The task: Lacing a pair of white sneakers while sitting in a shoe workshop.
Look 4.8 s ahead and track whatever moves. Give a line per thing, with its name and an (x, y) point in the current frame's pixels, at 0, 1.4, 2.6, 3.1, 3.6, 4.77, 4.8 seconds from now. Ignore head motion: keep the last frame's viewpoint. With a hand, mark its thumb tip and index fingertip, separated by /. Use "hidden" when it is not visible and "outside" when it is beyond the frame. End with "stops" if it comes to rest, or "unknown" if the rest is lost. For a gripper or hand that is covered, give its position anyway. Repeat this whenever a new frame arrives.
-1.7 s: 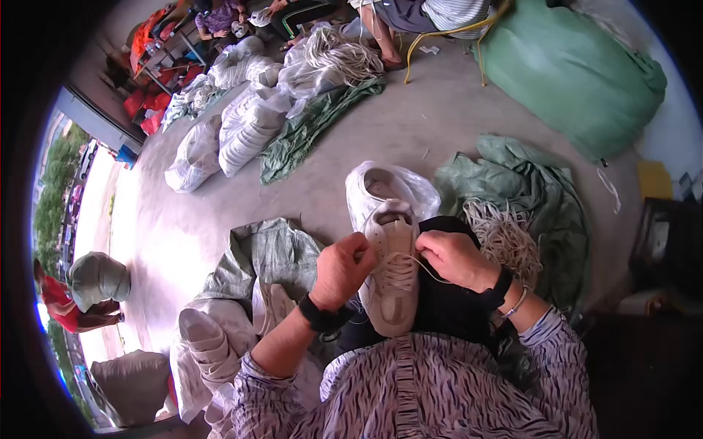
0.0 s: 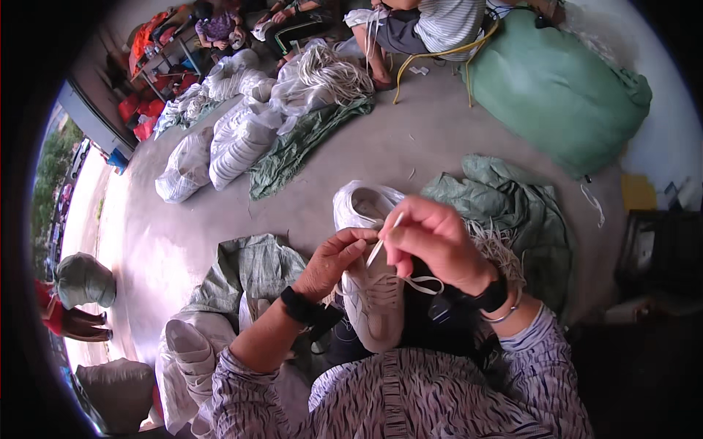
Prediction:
white shoelace: (383, 274) (367, 275) (374, 276) (377, 279) (375, 283) (383, 274) (380, 275)
left hand: (365, 245)/(375, 235) (232, 239)/(246, 226) (337, 270)/(342, 267) (347, 274)/(346, 278) (353, 271)/(353, 274) (354, 265)/(360, 272) (351, 267)/(358, 273)
right hand: (392, 232)/(388, 238) (404, 261)/(405, 260) (384, 227)/(386, 229) (371, 251)/(373, 250) (370, 264)/(360, 262) (423, 234)/(424, 232) (416, 237)/(417, 234)

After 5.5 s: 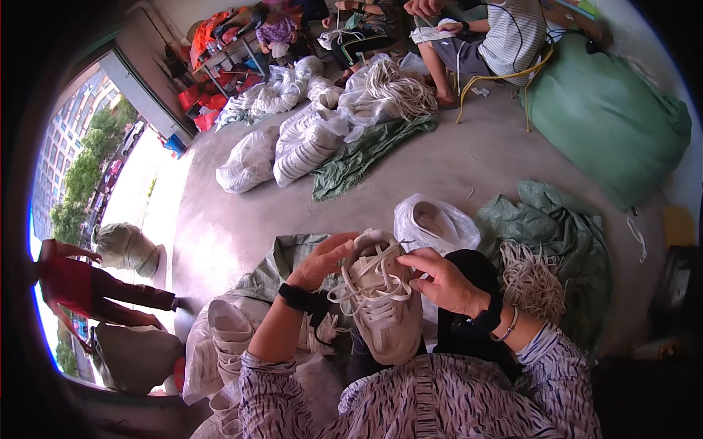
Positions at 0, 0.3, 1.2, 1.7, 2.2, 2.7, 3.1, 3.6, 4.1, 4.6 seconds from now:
laced white sneaker upper: (381, 299) (339, 289) (371, 307) (262, 270) (290, 299) (297, 304) (288, 308) stops
laced white sneaker upper: hidden (392, 310) (370, 292) (271, 278) (302, 307) (310, 308) (298, 314) stops
white shoelace: (371, 294) (313, 280) (428, 340) hidden hidden hidden hidden hidden hidden hidden
left hand: (345, 240)/(359, 247) (326, 246)/(341, 233) (335, 265)/(376, 264) (287, 297)/(280, 288) (308, 322)/(306, 321) (319, 324)/(308, 316) (346, 361)/(339, 357) (335, 364)/(317, 352) (387, 355)/(383, 322) (402, 348)/(393, 309)
right hand: (412, 282)/(402, 259) (412, 278)/(404, 259) (386, 279)/(381, 233) (431, 270)/(416, 230) (538, 276)/(541, 251) (520, 270)/(525, 245) (485, 268)/(484, 239) (467, 282)/(473, 249) (460, 281)/(463, 249) (471, 269)/(472, 239)

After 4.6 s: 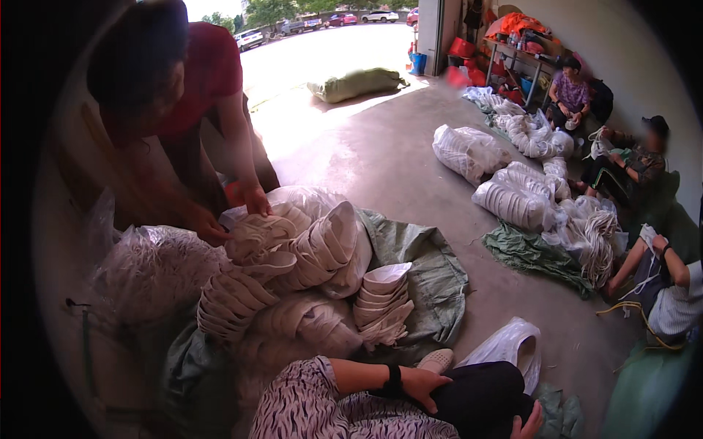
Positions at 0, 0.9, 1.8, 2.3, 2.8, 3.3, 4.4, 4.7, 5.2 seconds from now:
nested unlaced white sneaker uppers: hidden hidden (510, 383) (510, 383) (505, 379) (496, 396) (556, 401) (522, 430) (517, 426)

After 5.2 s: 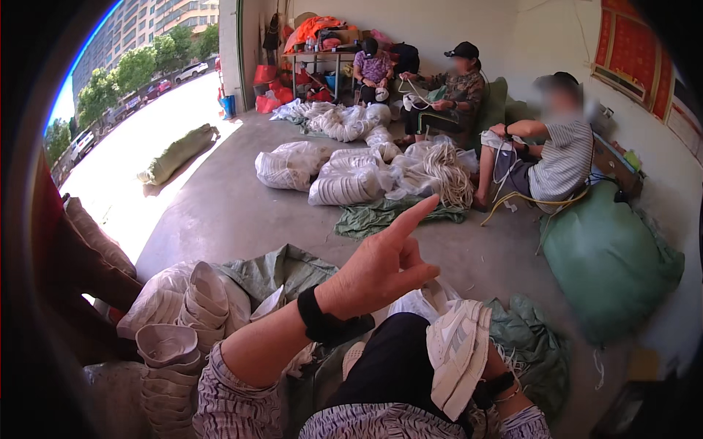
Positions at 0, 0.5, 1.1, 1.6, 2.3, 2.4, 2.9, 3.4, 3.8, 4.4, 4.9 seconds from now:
nested unlaced white sneaker uppers: (458, 353) (469, 359) (459, 343) (431, 330) (427, 335) (429, 345) (432, 344) (443, 353) (434, 357) (425, 359) (420, 359)
left hand: (428, 272)/(427, 200) (184, 275)/(163, 273) (338, 330)/(350, 316) (353, 325)/(371, 326) (390, 349)/(381, 332) (396, 350)/(384, 330) (388, 339)/(387, 308) (425, 349)/(431, 318) (425, 330)/(422, 318) (428, 340)/(434, 313) (427, 339)/(434, 313)
right hand: (455, 351)/(461, 320) (476, 388)/(461, 373) (461, 324)/(458, 303) (465, 298)/(469, 258) (589, 252)/(597, 235) (559, 220)/(566, 197) (435, 325)/(432, 312) (442, 339)/(442, 330) (439, 343)/(440, 331) (445, 346)/(447, 336) (445, 348)/(447, 335)

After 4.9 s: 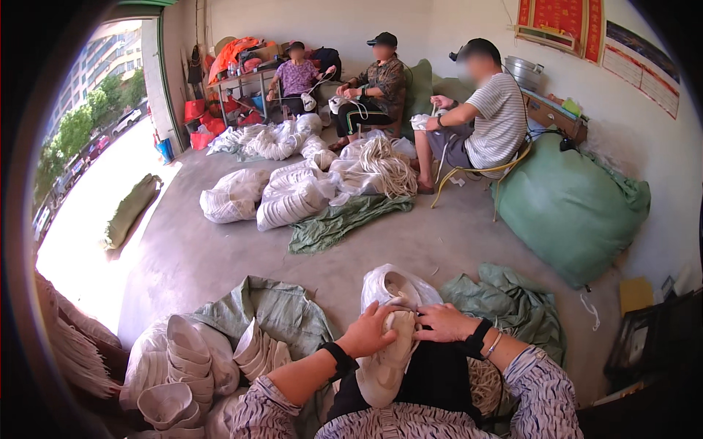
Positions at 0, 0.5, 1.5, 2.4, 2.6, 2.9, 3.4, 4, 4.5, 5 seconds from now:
nested unlaced white sneaker uppers: (387, 356) (392, 349) (393, 340) (398, 310) (398, 310) (399, 309) (393, 338) (371, 351) stops
small bunch of white shoelaces: hidden hidden hidden (498, 351) (520, 328) (558, 292) (538, 298) (442, 355) (424, 348) (408, 342)
left hand: (393, 332)/(393, 306) (395, 364)/(373, 316) (381, 392)/(373, 347) (391, 383)/(372, 341) (388, 382)/(372, 337) (385, 383)/(375, 342) (377, 383)/(378, 343) (437, 370)/(434, 371) (378, 354)/(383, 362) (319, 365)/(322, 377)
right hand: (415, 336)/(414, 323) (410, 340)/(399, 326) (460, 402)/(461, 406) (511, 338)/(507, 342) (527, 306)/(523, 305) (584, 253)/(583, 254) (558, 265)/(561, 266) (468, 350)/(465, 355) (498, 325)/(492, 325) (550, 264)/(545, 273)

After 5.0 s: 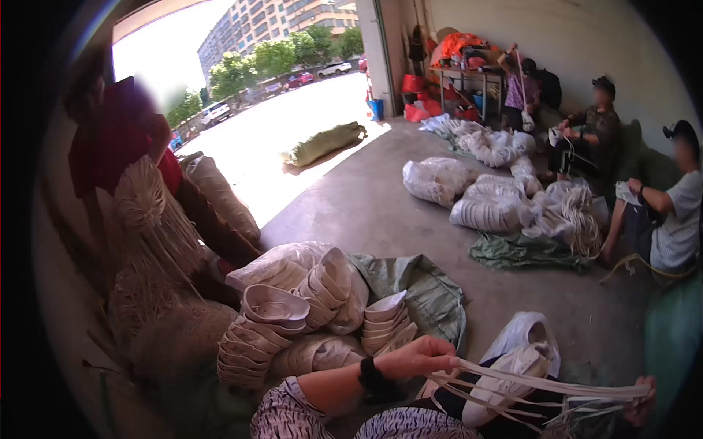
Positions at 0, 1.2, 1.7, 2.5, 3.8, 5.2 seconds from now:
small bunch of white shoelaces: (527, 390) (449, 418) (464, 424) (485, 432) (508, 429) (508, 429)
left hand: (456, 365)/(449, 376) (300, 312)/(282, 310) (504, 403)/(519, 390) (445, 381)/(433, 391) (510, 373)/(527, 347) (505, 384)/(518, 383)
right hand: (651, 394)/(643, 400) (549, 428)/(551, 419) (513, 435)/(512, 430) outside (517, 389)/(518, 387) (520, 405)/(519, 398)

